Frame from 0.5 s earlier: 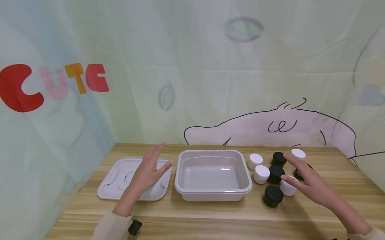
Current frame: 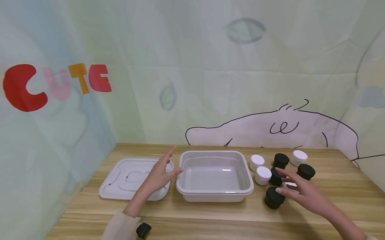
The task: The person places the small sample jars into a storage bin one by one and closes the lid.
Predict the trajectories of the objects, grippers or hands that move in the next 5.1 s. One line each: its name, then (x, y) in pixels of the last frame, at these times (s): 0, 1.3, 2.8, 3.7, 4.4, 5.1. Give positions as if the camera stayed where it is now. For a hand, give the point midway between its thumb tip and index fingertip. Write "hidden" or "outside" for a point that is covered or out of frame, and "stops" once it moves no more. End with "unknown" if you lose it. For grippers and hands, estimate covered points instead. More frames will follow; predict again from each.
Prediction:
small black jar: (274, 197) (276, 196) (235, 175) (231, 184) (235, 185) (235, 185)
left hand: (173, 157) (180, 167) stops
right hand: (268, 177) (264, 190) (224, 172) (220, 183) (232, 177) (264, 170)

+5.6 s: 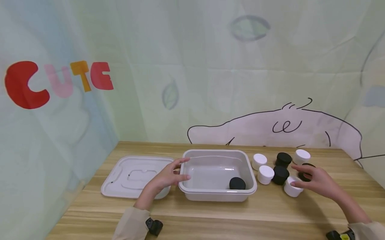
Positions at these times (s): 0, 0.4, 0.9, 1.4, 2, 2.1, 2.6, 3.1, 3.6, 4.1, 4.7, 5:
small white jar: (294, 187) (293, 187) (295, 186) (300, 178) (285, 167) (281, 165) (262, 162) (243, 164) (226, 169) (221, 178) (221, 185) (222, 185)
right hand: (281, 174) (282, 180) (284, 181) (289, 173) (274, 161) (271, 159) (251, 157) (232, 160) (216, 165) (210, 176) (212, 182) (213, 183)

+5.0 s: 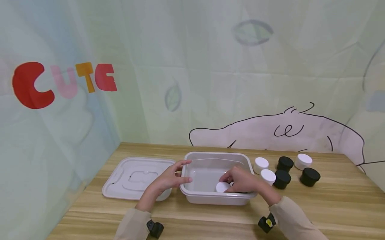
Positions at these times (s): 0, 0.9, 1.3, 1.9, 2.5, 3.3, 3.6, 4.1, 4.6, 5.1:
small black jar: (282, 179) (282, 179) (282, 179) (282, 179) (283, 179) (289, 173) (287, 168) (273, 163) (250, 161) (226, 167)
right hand: (214, 186) (243, 164) (264, 163) (274, 171) (274, 174) (280, 168) (279, 163) (265, 158) (243, 157) (219, 163)

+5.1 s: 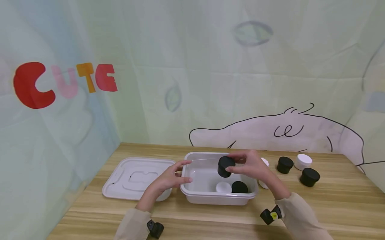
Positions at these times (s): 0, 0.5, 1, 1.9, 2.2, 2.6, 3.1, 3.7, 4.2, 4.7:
small black jar: (226, 167) (210, 174) (207, 182) (210, 186) stops
small white jar: (264, 184) (264, 184) (264, 184) (264, 184) (264, 184) (264, 184) (264, 184) (267, 178) (267, 178) (271, 171)
right hand: (219, 163) (203, 171) (199, 179) (202, 184) (204, 180) (226, 166) (250, 166) (258, 173) (257, 174) (262, 168)

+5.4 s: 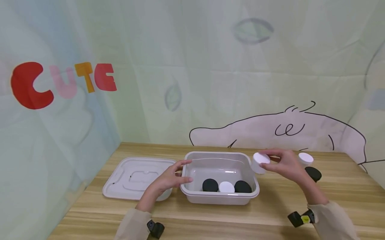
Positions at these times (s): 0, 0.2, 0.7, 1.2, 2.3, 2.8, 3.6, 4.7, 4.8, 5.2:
small white jar: (260, 163) (250, 163) (223, 166) (205, 168) (195, 183) stops
right hand: (251, 159) (241, 159) (214, 163) (196, 165) (185, 182) (186, 181) (235, 157) (254, 160) stops

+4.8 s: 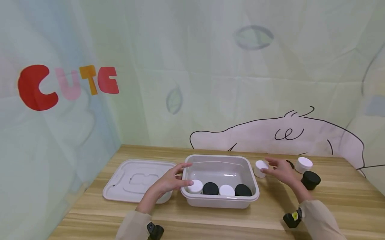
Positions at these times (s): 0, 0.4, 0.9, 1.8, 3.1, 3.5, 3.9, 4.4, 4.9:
small white jar: (260, 169) (261, 169) (264, 165) (247, 162) (235, 179) stops
right hand: (254, 163) (252, 164) (255, 161) (240, 158) (224, 176) (225, 175) (238, 167) (267, 161) (291, 167)

